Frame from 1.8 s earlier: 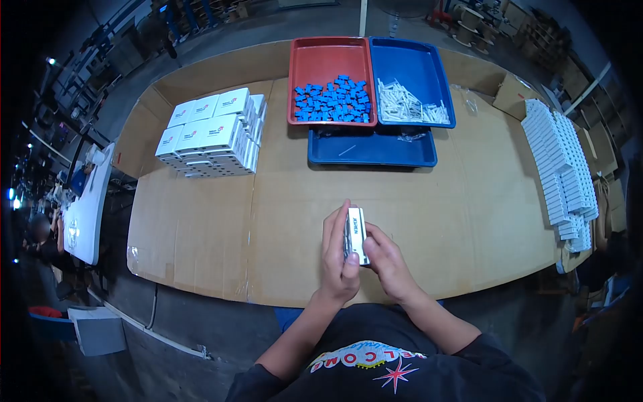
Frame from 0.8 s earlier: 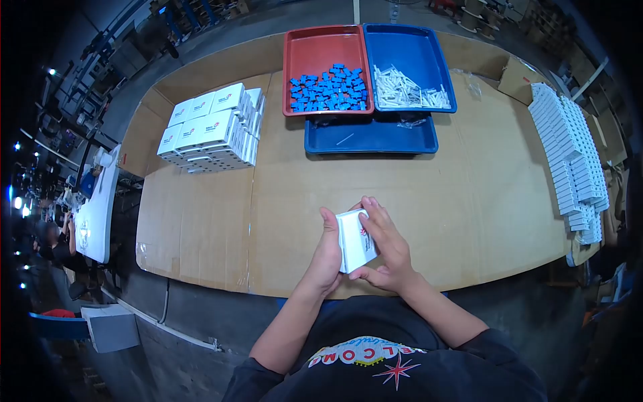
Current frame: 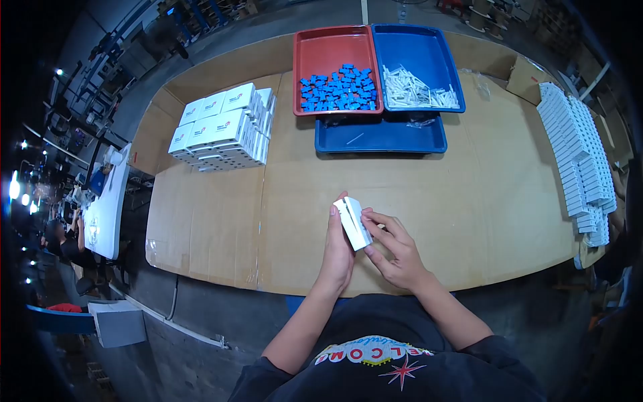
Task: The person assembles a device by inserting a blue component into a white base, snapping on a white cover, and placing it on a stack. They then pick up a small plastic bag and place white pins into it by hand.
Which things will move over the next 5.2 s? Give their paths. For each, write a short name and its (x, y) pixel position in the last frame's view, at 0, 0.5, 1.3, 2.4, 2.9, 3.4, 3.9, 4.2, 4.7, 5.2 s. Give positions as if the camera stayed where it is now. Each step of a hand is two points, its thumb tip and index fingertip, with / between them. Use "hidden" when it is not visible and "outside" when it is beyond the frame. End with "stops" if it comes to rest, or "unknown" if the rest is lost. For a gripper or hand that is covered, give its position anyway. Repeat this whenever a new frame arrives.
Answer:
white square plastic base: (350, 225) (352, 221) (356, 220) (366, 227) (341, 223) (349, 239) (344, 249) (354, 240) (369, 252) (382, 260)
white square cover: (360, 221) (360, 216) (366, 219) (376, 223) (351, 224) (357, 232) (354, 238) (364, 236) (379, 250) (393, 258)
left hand: (333, 209)/(351, 196) (357, 216)/(351, 202) (358, 218)/(346, 202) (384, 255)/(347, 193) (319, 224)/(334, 191) (365, 255)/(335, 203) (346, 266)/(338, 214) (364, 269)/(332, 206) (346, 220)/(383, 221) (363, 226)/(395, 227)
right hand: (367, 250)/(364, 221) (373, 241)/(370, 217) (374, 245)/(371, 219) (385, 229)/(369, 218) (356, 256)/(359, 216) (354, 242)/(353, 214) (353, 250)/(348, 223) (366, 240)/(352, 219) (371, 280)/(369, 228) (381, 289)/(385, 236)

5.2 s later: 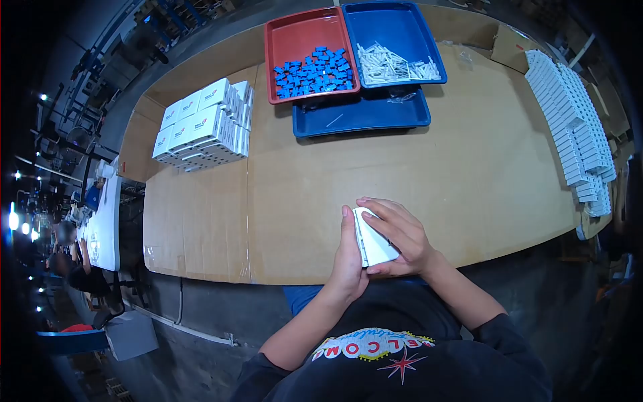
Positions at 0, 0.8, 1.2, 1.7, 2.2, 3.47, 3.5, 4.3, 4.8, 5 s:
white square plastic base: (365, 241) (349, 231) (342, 233) (337, 214) (353, 243) (344, 211) (340, 208) (325, 204) (323, 199) (323, 199)
white square cover: (376, 239) (358, 224) (353, 227) (351, 217) (363, 243) (374, 184) (379, 181) (381, 205) (374, 193) (374, 193)
left hand: (342, 208)/(378, 206) (363, 253)/(336, 193) (337, 258)/(332, 199) (332, 234)/(337, 184) (323, 209)/(370, 204) (309, 202)/(339, 190) (306, 200)/(333, 186) (337, 243)/(337, 221) (338, 234)/(334, 214) (336, 234)/(333, 215)
right hand: (365, 273)/(363, 216) (352, 241)/(353, 202) (351, 245)/(349, 206) (358, 259)/(363, 200) (352, 276)/(346, 210) (368, 208)/(377, 167) (367, 200)/(379, 165) (373, 242)/(379, 213) (320, 140)/(325, 126) (300, 127)/(319, 112)

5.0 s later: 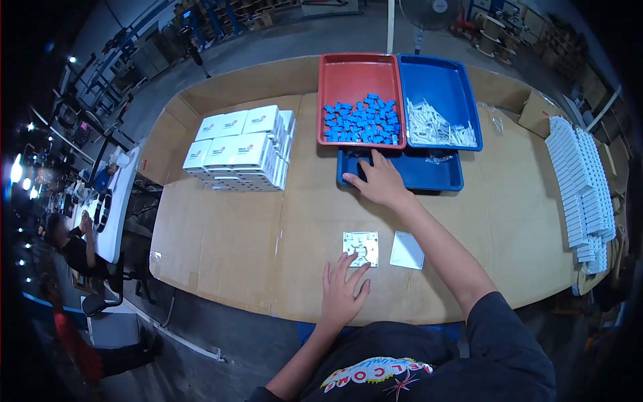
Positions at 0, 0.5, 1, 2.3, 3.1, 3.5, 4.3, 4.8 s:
small clear plastic bag: hidden hidden hidden (436, 166) (390, 257) (386, 258) (432, 234) (422, 248)
bunch of clear plastic bags: hidden (356, 155) (367, 160) (392, 165) stops
left hand: (367, 283)/(367, 265) (365, 282)/(366, 265) (363, 283)/(365, 266) (387, 267)/(378, 247) (384, 252)/(383, 248) (374, 253)/(377, 251) (350, 248)/(357, 246) (406, 262)/(409, 260)
right hand: (348, 176)/(364, 162) (348, 171)/(367, 162) (367, 171)/(377, 169) (441, 165)/(443, 163) (401, 253)/(400, 254) (407, 245)/(401, 246) (445, 229)/(431, 236) (437, 238)/(423, 246)

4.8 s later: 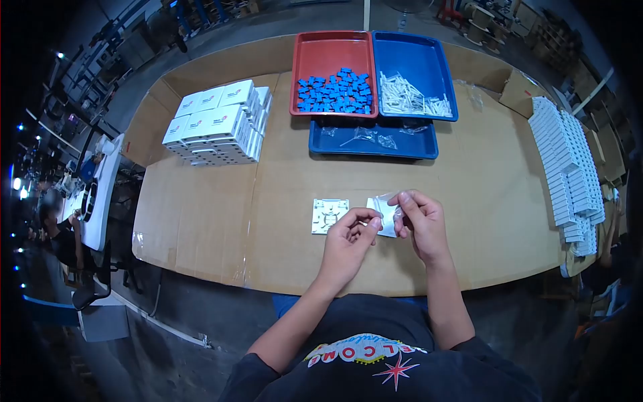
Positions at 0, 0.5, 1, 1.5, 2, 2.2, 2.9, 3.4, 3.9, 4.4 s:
small clear plastic bag: (389, 205) (369, 210) (362, 212) (365, 210) (357, 211) (360, 219) (365, 223) (354, 227) (348, 222) (355, 223)
left hand: (372, 219)/(376, 218) (366, 219)/(363, 218) (366, 222)/(362, 219) (367, 220)/(362, 219) (354, 209)/(362, 212) (359, 207)/(372, 209) (344, 209)/(341, 198) (366, 238)/(363, 207) (357, 230)/(352, 201) (366, 230)/(366, 207)
right hand: (404, 194)/(390, 203) (373, 216)/(374, 207) (372, 211)/(367, 209) (372, 210)/(369, 208) (378, 216)/(376, 212) (379, 221)/(379, 213) (383, 220)/(380, 217) (369, 223)/(372, 217) (365, 214)/(361, 215) (363, 220)/(348, 218)

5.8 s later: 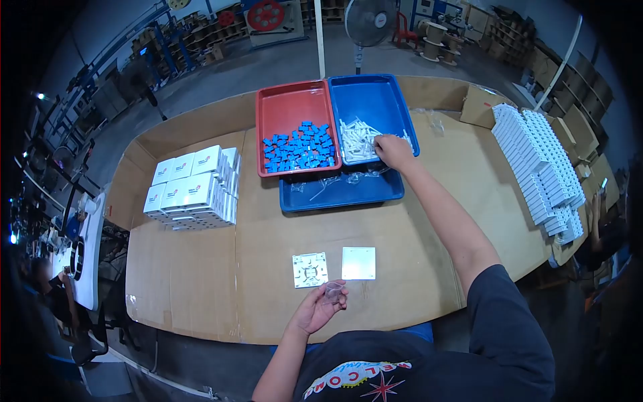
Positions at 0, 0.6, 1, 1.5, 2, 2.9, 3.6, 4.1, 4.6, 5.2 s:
small thin pin: hidden (373, 246) (348, 279) (338, 284) hidden hidden hidden hidden hidden hidden
white plastic pin: hidden hidden hidden hidden hidden hidden hidden (349, 268) (341, 279) (341, 286)
left hand: (321, 286)/(343, 282) (332, 278)/(353, 280) (332, 278)/(352, 281) (331, 280)/(349, 282) (331, 281)/(347, 277) (329, 278)/(352, 280) (324, 278)/(348, 277) (326, 276)/(348, 276) (327, 278)/(348, 279) (330, 282)/(348, 282)
right hand: (378, 146)/(379, 147) (370, 247)/(369, 242) (354, 279)/(352, 276) (345, 285)/(345, 286) (330, 285)/(336, 285) (363, 155)/(359, 154) (362, 155)/(361, 149) (355, 265)/(353, 261) (350, 276)/(348, 273) (344, 286)/(341, 283)

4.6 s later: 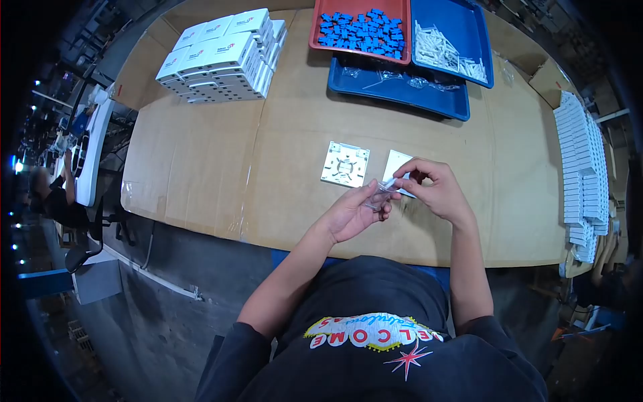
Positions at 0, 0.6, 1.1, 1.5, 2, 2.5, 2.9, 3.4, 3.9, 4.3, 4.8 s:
white plastic pin: (388, 184) (385, 193) (386, 204) (378, 207) (369, 211) (371, 209) (374, 209) stops
white plastic pin: hidden hidden hidden hidden hidden hidden hidden (474, 55) (406, 182) (399, 190) (386, 195)
left hand: (370, 179)/(393, 187) (373, 185)/(392, 191) (379, 190)/(394, 199) (371, 186)/(389, 190) (372, 181)/(393, 195) (373, 180)/(399, 191) (374, 180)/(399, 191) stops
right hand: (400, 184)/(398, 179) (389, 193)/(386, 189) (390, 202)/(385, 199) (376, 198)/(373, 203) (392, 191)/(386, 196) (461, 64)/(455, 61) (455, 63)/(452, 60) (472, 58)/(468, 57) (414, 181)/(407, 177) (407, 191)/(402, 187) (393, 195)/(391, 192)

